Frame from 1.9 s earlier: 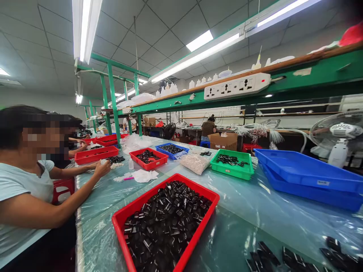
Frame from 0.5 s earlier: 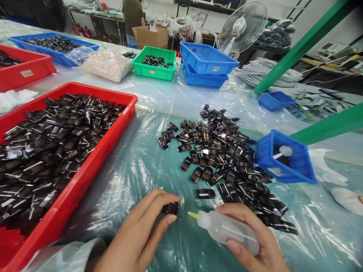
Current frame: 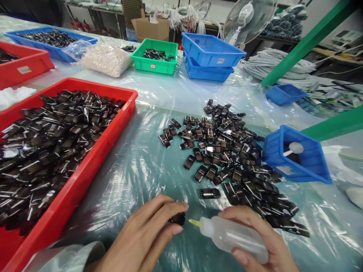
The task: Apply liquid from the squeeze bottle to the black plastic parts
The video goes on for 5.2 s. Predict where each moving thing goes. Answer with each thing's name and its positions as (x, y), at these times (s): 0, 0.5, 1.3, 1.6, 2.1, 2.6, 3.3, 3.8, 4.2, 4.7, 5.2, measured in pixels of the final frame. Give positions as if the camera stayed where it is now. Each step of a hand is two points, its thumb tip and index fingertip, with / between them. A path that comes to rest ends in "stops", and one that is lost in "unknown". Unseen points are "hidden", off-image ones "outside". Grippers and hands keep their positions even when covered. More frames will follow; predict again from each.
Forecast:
translucent squeeze bottle with yellow nozzle: hidden hidden (232, 234) (233, 234) (231, 233) (232, 229) (231, 227) (232, 229) (235, 221) (194, 184) (188, 175)
small black plastic part: (177, 218) (180, 226) (179, 228) (180, 230) (177, 226) (177, 218) (177, 220) (176, 219) (165, 198) (153, 191) (141, 185)
left hand: (179, 226)/(190, 206) (181, 235)/(190, 214) (185, 240)/(187, 220) (187, 242)/(189, 220) (182, 237)/(185, 218) (173, 224)/(182, 208) (174, 226)/(181, 212) (173, 224)/(182, 212) (161, 206)/(168, 192) (154, 197)/(161, 183) (142, 192)/(148, 178)

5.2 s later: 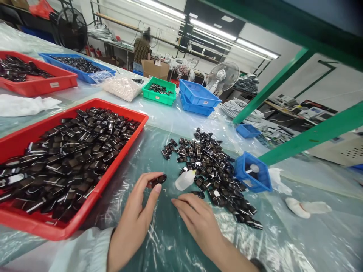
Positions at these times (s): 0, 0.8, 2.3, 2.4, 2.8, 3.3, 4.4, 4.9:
translucent squeeze bottle with yellow nozzle: (185, 180) (185, 180) (185, 180) (185, 180) (197, 205) (212, 199) (226, 207) (225, 217)
small black plastic part: (158, 180) (174, 200) hidden hidden hidden hidden hidden hidden
small black plastic part: (166, 154) (166, 154) (166, 154) (166, 154) (167, 149) (179, 194) (172, 197) (177, 201)
left hand: (159, 184)/(162, 176) (171, 205)/(178, 195) (112, 172)/(116, 138) (132, 176)/(138, 150) (166, 160)/(173, 155) (183, 199)/(183, 196) (175, 195)/(178, 200) (177, 202)/(184, 194)
right hand: (182, 203)/(174, 202) (193, 202)/(192, 208) (202, 187)/(214, 165) (187, 187)/(198, 163) (198, 209)/(197, 195) (214, 202)/(210, 191) (232, 204)/(217, 195) (231, 212)/(217, 205)

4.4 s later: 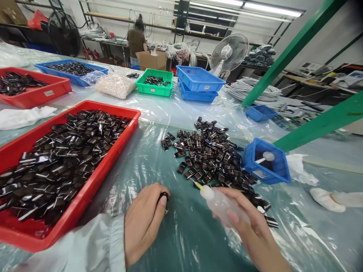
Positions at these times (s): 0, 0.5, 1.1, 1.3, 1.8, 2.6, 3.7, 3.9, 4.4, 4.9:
translucent squeeze bottle with yellow nozzle: (223, 207) (220, 221) (220, 224) (224, 225) (222, 224) (220, 218) (221, 220) (220, 218) (220, 216) (199, 193)
small black plastic part: (163, 198) (166, 202) (171, 211) (172, 216) (171, 216) (172, 210) (172, 212) (171, 210) (169, 206) (157, 185)
left hand: (164, 196)/(170, 201) (164, 204)/(175, 195) (169, 216)/(179, 202) (172, 222)/(182, 206) (173, 225)/(182, 208) (170, 214)/(180, 207) (171, 217)/(180, 206) (170, 216)/(178, 205) (167, 213)/(175, 202) (158, 190)/(164, 182)
right hand: (228, 205)/(214, 193) (225, 216)/(213, 206) (223, 218)/(212, 211) (229, 223)/(213, 211) (225, 218)/(212, 212) (223, 213)/(212, 207) (225, 217)/(213, 210) (223, 214)/(212, 206) (225, 210)/(212, 205) (197, 199)/(194, 184)

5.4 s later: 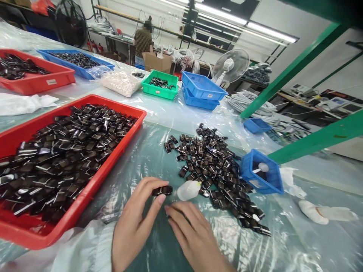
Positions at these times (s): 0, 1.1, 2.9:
small black plastic part: (162, 190) (178, 219) hidden
left hand: (162, 195)/(168, 184) (175, 221)/(183, 211) (171, 155)/(170, 152)
right hand: (177, 219)/(167, 215) (194, 216)/(191, 219) (223, 216)/(218, 190)

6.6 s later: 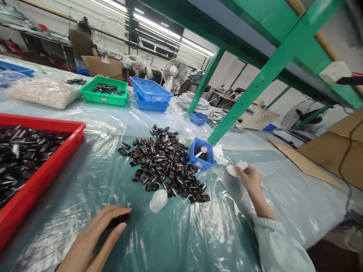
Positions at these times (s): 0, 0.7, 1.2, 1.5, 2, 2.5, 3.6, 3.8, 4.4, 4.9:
small black plastic part: (119, 220) (159, 217) (161, 216) (161, 215) (161, 217) (163, 217) stops
white cloth pad tied with rubber band: (235, 169) (163, 180) (155, 183) (170, 172) (169, 197) hidden (149, 174) (147, 183) (151, 184) (166, 181)
left hand: (120, 227)/(125, 208) (159, 221)/(166, 216) (162, 219)/(169, 216) (162, 219)/(167, 217) (161, 219)/(169, 212) (160, 220)/(167, 216) stops
right hand: (235, 160)/(242, 164) (176, 163)/(171, 162) (167, 166)/(161, 163) (180, 157)/(174, 156) (186, 218)/(182, 217) unknown

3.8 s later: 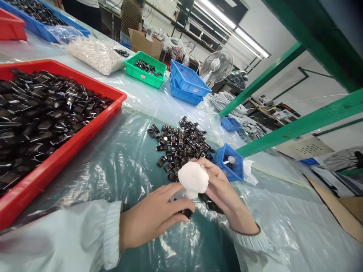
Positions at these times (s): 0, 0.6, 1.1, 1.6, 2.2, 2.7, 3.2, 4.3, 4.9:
translucent squeeze bottle with yellow nozzle: (189, 194) (189, 194) (189, 194) (189, 194) (189, 194) (189, 194) (189, 194) (191, 209) (188, 217)
small black plastic part: (186, 213) (186, 213) (187, 216) (186, 212) (186, 213) (185, 213) (185, 214) (146, 196) (150, 201)
white cloth pad tied with rubber band: (193, 177) (195, 179) (211, 181) (215, 182) (226, 192) (221, 193) (274, 190) (249, 200) (249, 200)
left hand: (186, 215)/(190, 214) (187, 214)/(190, 214) (185, 214)/(190, 215) (183, 213)/(190, 215) (185, 215)/(192, 213) (186, 215)/(192, 214) (184, 214)/(189, 216) (153, 200)/(154, 191) (151, 205)/(158, 194)
right hand: (200, 168)/(194, 166) (211, 168)/(207, 167) (218, 171)/(213, 173) (227, 186)/(223, 186) (241, 203)/(242, 205) (239, 202)/(245, 206) (276, 194)/(278, 194) (197, 209)/(186, 191) (183, 226)/(181, 205)

